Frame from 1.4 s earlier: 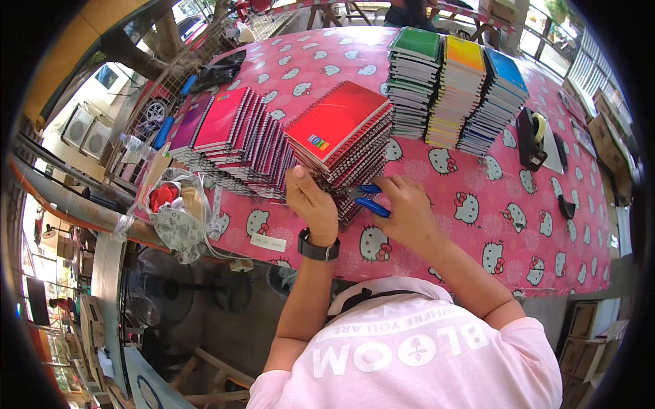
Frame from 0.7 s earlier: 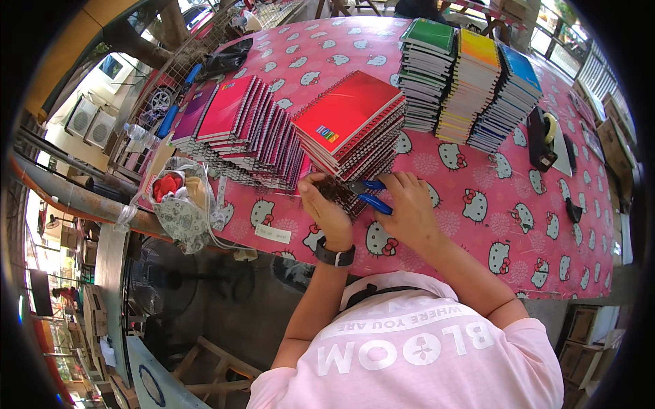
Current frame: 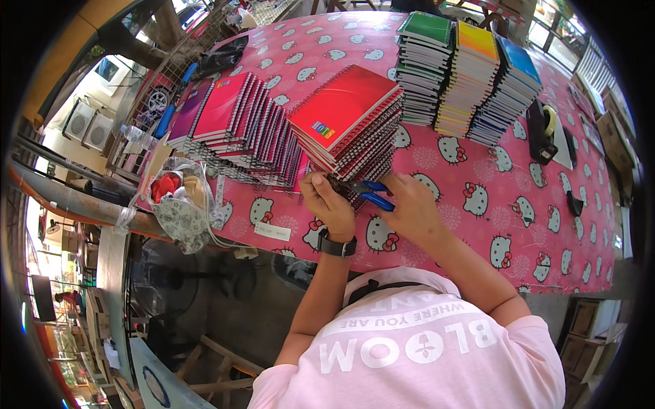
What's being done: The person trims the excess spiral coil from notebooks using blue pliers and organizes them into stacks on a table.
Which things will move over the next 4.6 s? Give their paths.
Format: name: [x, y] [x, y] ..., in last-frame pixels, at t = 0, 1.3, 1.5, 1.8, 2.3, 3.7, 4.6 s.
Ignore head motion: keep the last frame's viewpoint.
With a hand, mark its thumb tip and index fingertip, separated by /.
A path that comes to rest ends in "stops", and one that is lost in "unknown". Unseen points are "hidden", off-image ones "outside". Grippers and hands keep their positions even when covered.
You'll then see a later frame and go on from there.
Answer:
blue-handled pliers: hidden [446, 222] [374, 239] [403, 225] [398, 218] [373, 200] [367, 202]
bunch of black coil clippings: [335, 185] [340, 253] [364, 255] [280, 265] hidden hidden hidden
left hand: [312, 176]/[326, 182] [331, 237]/[342, 236] [355, 237]/[367, 236] [267, 260]/[273, 254] [270, 242]/[260, 237] [341, 200]/[332, 191] [338, 201]/[330, 191]

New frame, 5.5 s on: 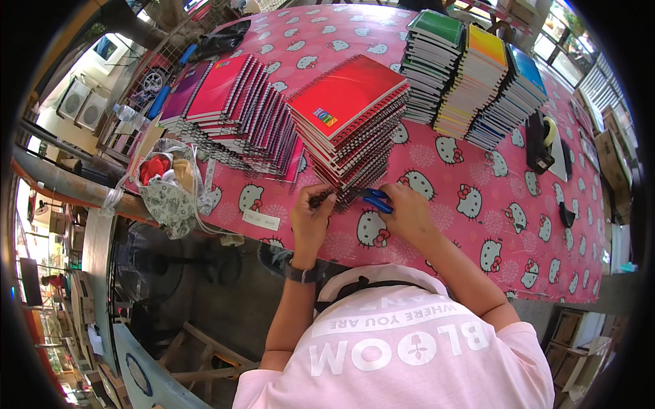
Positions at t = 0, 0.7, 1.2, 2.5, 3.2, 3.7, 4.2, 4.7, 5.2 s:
bunch of black coil clippings: [317, 200] [322, 204] [318, 205] [325, 206] [328, 209] stops
left hand: [333, 195]/[326, 189] [339, 201]/[332, 192] [333, 201]/[328, 197] [338, 206]/[332, 201] [339, 210]/[332, 201] [341, 209]/[335, 200] stops

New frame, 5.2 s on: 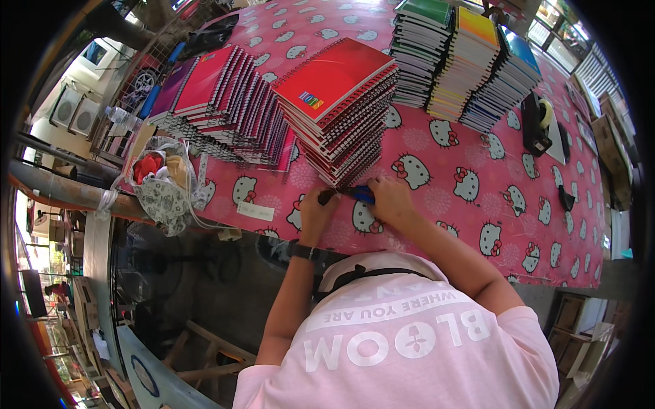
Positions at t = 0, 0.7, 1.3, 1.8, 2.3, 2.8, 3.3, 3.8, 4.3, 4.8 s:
blue-handled pliers: [359, 193] [362, 200] [358, 196] [360, 196] [404, 194] [396, 181] [353, 153] [353, 165] stops
bunch of black coil clippings: [325, 196] [326, 197] [329, 197] [330, 197] [237, 252] hidden hidden hidden hidden hidden
left hand: [337, 195]/[330, 191] [337, 197]/[330, 193] [337, 198]/[330, 194] [335, 200]/[329, 194] [240, 249]/[234, 255] [215, 160]/[203, 137] [364, 107]/[336, 47] stops
right hand: [374, 203]/[373, 190] [379, 208]/[377, 198] [375, 207]/[372, 188] [373, 209]/[372, 193] [399, 207]/[406, 192] [396, 203]/[394, 173] [359, 175]/[358, 138] [357, 185]/[354, 145] [355, 189]/[353, 160] [359, 185]/[360, 148]

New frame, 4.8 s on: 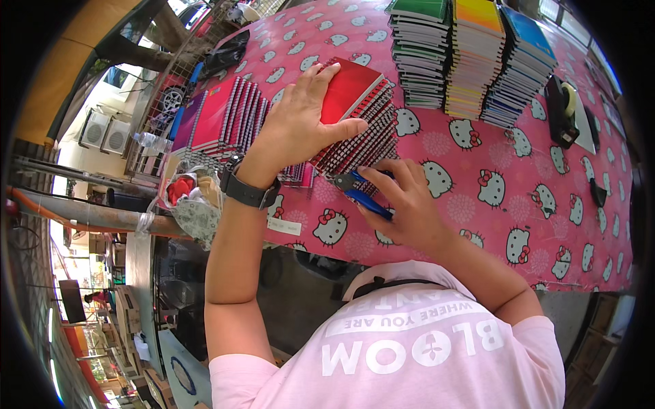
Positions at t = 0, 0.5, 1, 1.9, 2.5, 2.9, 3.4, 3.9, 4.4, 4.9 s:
blue-handled pliers: [360, 189] [364, 192] [369, 191] [369, 197] [363, 194] [369, 200] [372, 197] [371, 211] [377, 209] [372, 202]
right hand: [369, 204]/[365, 170] [368, 205]/[369, 177] [378, 204]/[373, 175] [374, 211]/[374, 180] [371, 207]/[370, 178] [370, 210]/[367, 192] [375, 218]/[373, 192] [369, 220]/[366, 203] [375, 213]/[373, 197] [374, 217]/[375, 191]

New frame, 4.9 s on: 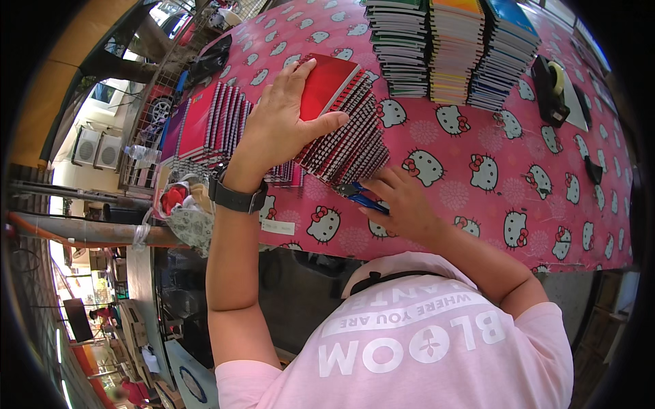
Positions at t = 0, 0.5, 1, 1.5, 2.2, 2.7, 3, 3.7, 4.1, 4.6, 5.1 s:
blue-handled pliers: [361, 195] [369, 195] [370, 196] [364, 201] [373, 205] [368, 199] [370, 211] [374, 208] [364, 204] stops
right hand: [365, 210]/[364, 184] [374, 209]/[370, 181] [372, 211]/[370, 188] [363, 215]/[361, 200] [370, 210]/[366, 203] [371, 212]/[371, 189] [365, 214]/[364, 209] [372, 216]/[370, 205] [367, 217]/[366, 194] stops

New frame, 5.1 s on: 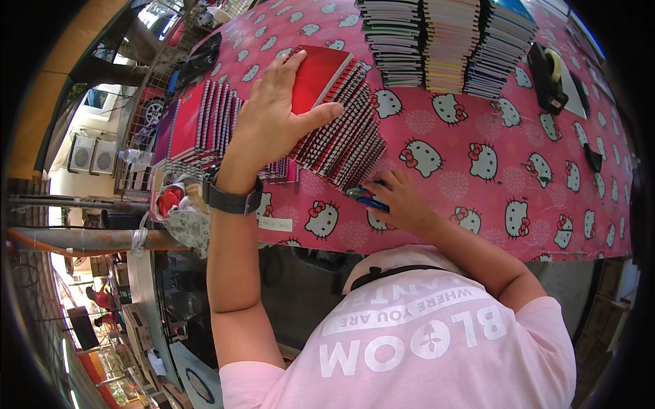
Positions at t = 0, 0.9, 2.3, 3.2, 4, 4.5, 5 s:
blue-handled pliers: [367, 197] [371, 199] [369, 197] [370, 196] [384, 196] [371, 196] [371, 202]
right hand: [374, 208]/[367, 185] [372, 216]/[370, 200] [371, 211]/[369, 196] [376, 207]/[368, 184] [375, 201]/[375, 200] [378, 209]/[376, 191] [377, 213]/[379, 194]

